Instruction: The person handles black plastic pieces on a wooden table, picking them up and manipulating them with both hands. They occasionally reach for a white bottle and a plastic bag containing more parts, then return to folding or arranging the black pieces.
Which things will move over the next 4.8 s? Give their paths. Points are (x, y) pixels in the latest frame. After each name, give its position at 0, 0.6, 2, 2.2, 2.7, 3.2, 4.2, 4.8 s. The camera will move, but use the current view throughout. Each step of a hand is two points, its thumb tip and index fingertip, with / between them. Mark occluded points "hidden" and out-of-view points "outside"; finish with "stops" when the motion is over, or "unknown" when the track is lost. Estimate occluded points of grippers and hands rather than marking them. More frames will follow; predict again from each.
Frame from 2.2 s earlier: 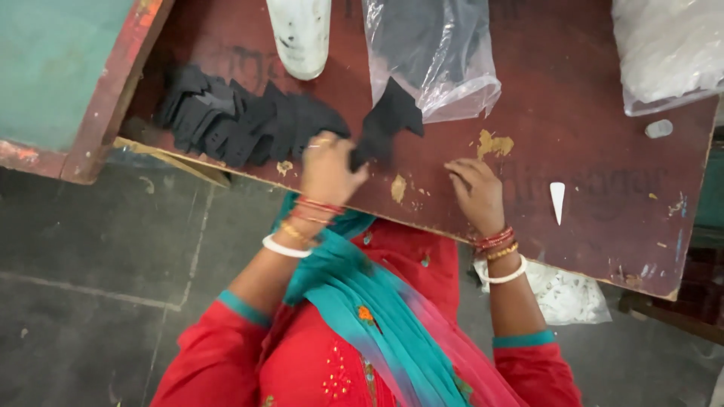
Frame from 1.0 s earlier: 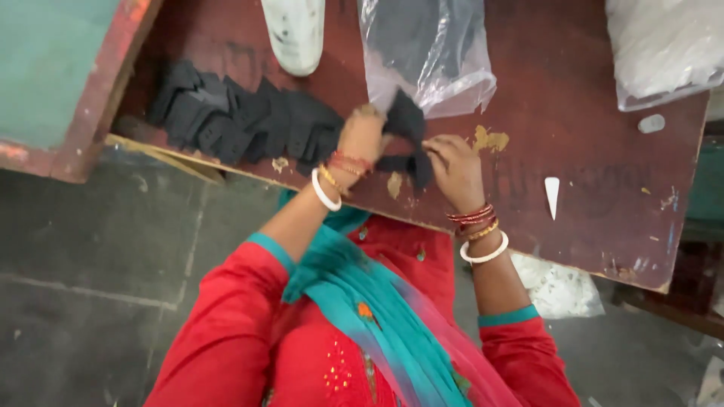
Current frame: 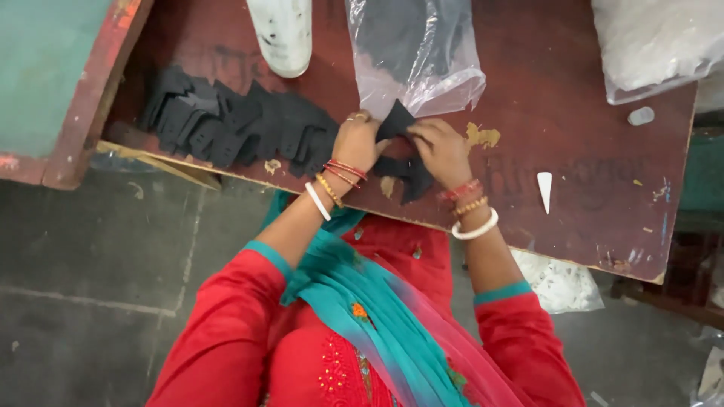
stack of black cut pieces: hidden hidden outside outside outside outside outside (427, 99)
black Y-shaped piece: (395, 122) (419, 158) hidden hidden hidden hidden hidden hidden
left hand: (387, 143)/(377, 130) (398, 159)/(395, 137) outside outside outside outside outside (421, 142)/(433, 70)
right hand: (417, 139)/(411, 130) (482, 169)/(481, 158) (496, 226)/(500, 218) (505, 237)/(508, 228) (503, 244)/(504, 244) (506, 247)/(506, 244) (491, 234)/(494, 224) (488, 222)/(490, 211)

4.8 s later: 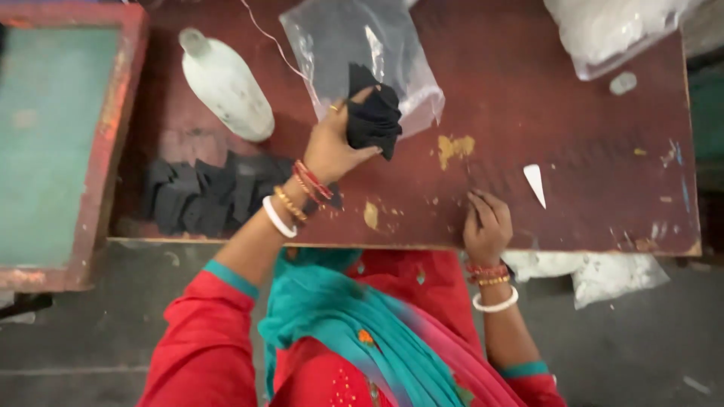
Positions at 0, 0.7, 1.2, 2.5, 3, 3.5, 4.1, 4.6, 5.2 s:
stack of black cut pieces: (373, 113) (366, 147) stops
black Y-shaped piece: hidden (406, 204) (383, 207) (363, 187) (297, 159) (297, 159) hidden hidden hidden
black Y-shaped piece: hidden hidden hidden (407, 175) (391, 174) (399, 177) (299, 170) hidden hidden
left hand: (381, 153)/(369, 85) (388, 222)/(389, 196) (385, 216)/(380, 196) (355, 207)/(343, 191) (398, 201)/(387, 182) (384, 198)/(375, 182) (300, 190)/(284, 174) (358, 191)/(339, 172) (380, 217)/(370, 200)
right hand: (474, 205)/(472, 194) (470, 198)/(469, 190) (398, 204)/(387, 195) (420, 215)/(412, 207) (404, 177)/(398, 168) (423, 208)/(414, 200) (449, 207)/(445, 198) (446, 194)/(444, 184) (396, 201)/(389, 192)

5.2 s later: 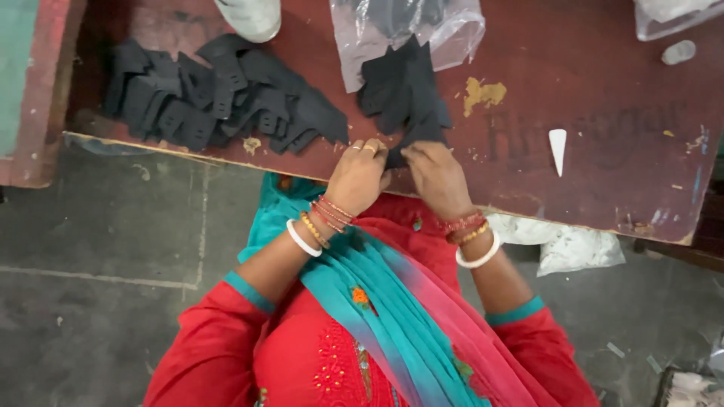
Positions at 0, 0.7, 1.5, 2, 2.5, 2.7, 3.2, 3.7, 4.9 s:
black Y-shaped piece: (409, 147) (320, 103) (314, 105) hidden hidden hidden hidden hidden hidden
black Y-shaped piece: hidden (430, 139) (430, 153) (428, 159) (421, 158) (424, 156) (428, 163) (306, 109) hidden
left hand: (389, 175)/(383, 155) (370, 153)/(347, 125) (424, 166)/(416, 138) (410, 159)/(408, 147) (406, 166)/(404, 158) (406, 165)/(405, 156) (419, 184)/(405, 157) (303, 138)/(280, 119) (412, 167)/(417, 146)
right hand: (412, 162)/(406, 151) (470, 158)/(468, 146) (443, 183)/(436, 175) (470, 158)/(470, 147) (426, 169)/(419, 161) (434, 183)/(429, 175) (471, 152)/(472, 142) (483, 168)/(487, 161) (438, 177)/(432, 168)

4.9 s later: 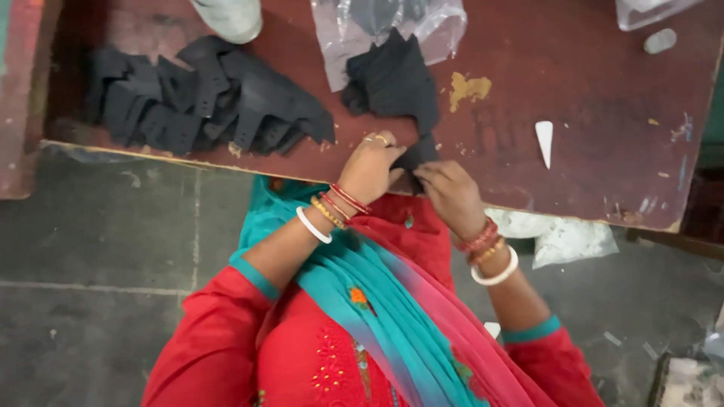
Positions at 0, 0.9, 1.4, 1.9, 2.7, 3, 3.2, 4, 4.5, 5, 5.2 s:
black Y-shaped piece: (419, 155) (407, 163) (325, 120) (318, 113) hidden hidden hidden hidden hidden hidden hidden
black Y-shaped piece: hidden hidden hidden hidden (418, 106) (423, 136) (417, 134) stops
left hand: (400, 172)/(404, 152) (400, 173)/(397, 154) (331, 149)/(313, 122) (397, 166)/(393, 154) (403, 125)/(402, 89) (407, 171)/(410, 152) (407, 172)/(408, 154) (391, 164)/(377, 149) (406, 168)/(397, 147) (390, 167)/(373, 151) (414, 168)/(402, 152)
right hand: (426, 182)/(419, 173) (415, 152)/(415, 144) (466, 173)/(465, 162) (419, 162)/(415, 153) (464, 160)/(467, 151) (436, 171)/(434, 162) (427, 154)/(423, 146) (446, 159)/(445, 150) (430, 164)/(427, 157) (440, 156)/(439, 148) (426, 146)/(424, 141)

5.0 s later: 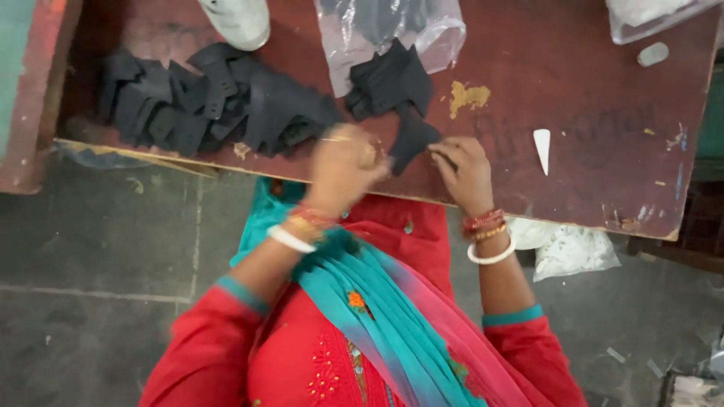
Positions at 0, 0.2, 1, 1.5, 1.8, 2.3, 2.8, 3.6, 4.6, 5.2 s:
stack of black cut pieces: (389, 81) (389, 81) (389, 81) (389, 81) (389, 81) (399, 100) (392, 109) stops
black Y-shaped piece: (413, 137) (413, 135) (406, 134) (402, 140) (289, 102) hidden hidden hidden hidden hidden
left hand: (387, 164)/(371, 148) (412, 166)/(400, 151) (371, 163)/(353, 145) (393, 165)/(383, 152) (279, 125)/(258, 108) (411, 144)/(416, 113) (399, 176)/(400, 156) (355, 158)/(336, 126) (407, 176)/(403, 158) (268, 128)/(248, 112)
right hand: (437, 154)/(436, 146) (423, 144)/(421, 139) (430, 152)/(429, 145) (418, 156)/(418, 151) (470, 174)/(472, 166) (473, 171)/(475, 163) (416, 159)/(415, 151) (450, 176)/(450, 168) (431, 156)/(430, 149) (461, 178)/(463, 168)

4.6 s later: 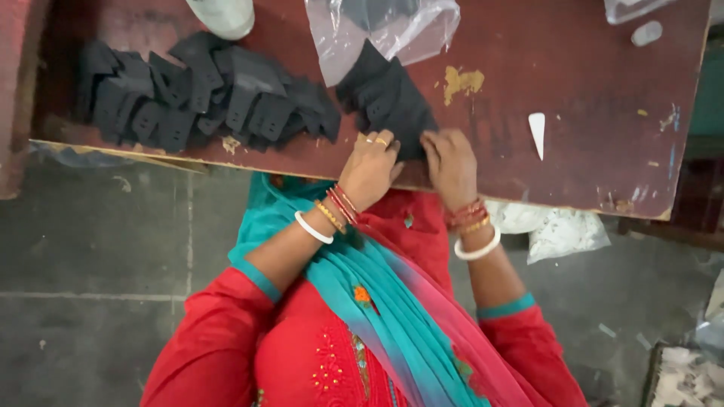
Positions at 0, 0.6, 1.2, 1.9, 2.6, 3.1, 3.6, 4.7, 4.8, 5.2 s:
black Y-shaped piece: hidden hidden hidden hidden hidden (443, 135) (436, 163) (439, 163) (429, 140) (429, 140)
left hand: (401, 166)/(396, 147) (254, 118)/(232, 102) (402, 172)/(401, 149) (399, 170)/(397, 146) (391, 160)/(376, 135) (408, 177)/(407, 152) (415, 178)/(417, 166) (409, 171)/(412, 157) (371, 147)/(370, 134) (177, 84)/(116, 72)
right hand: (426, 144)/(424, 137) (456, 166)/(458, 156) (454, 165)/(457, 154) (430, 177)/(427, 167) (464, 168)/(467, 160) (424, 166)/(423, 156) (460, 147)/(460, 138) (489, 167)/(492, 158) (491, 169)/(495, 162) (495, 166)/(499, 158)

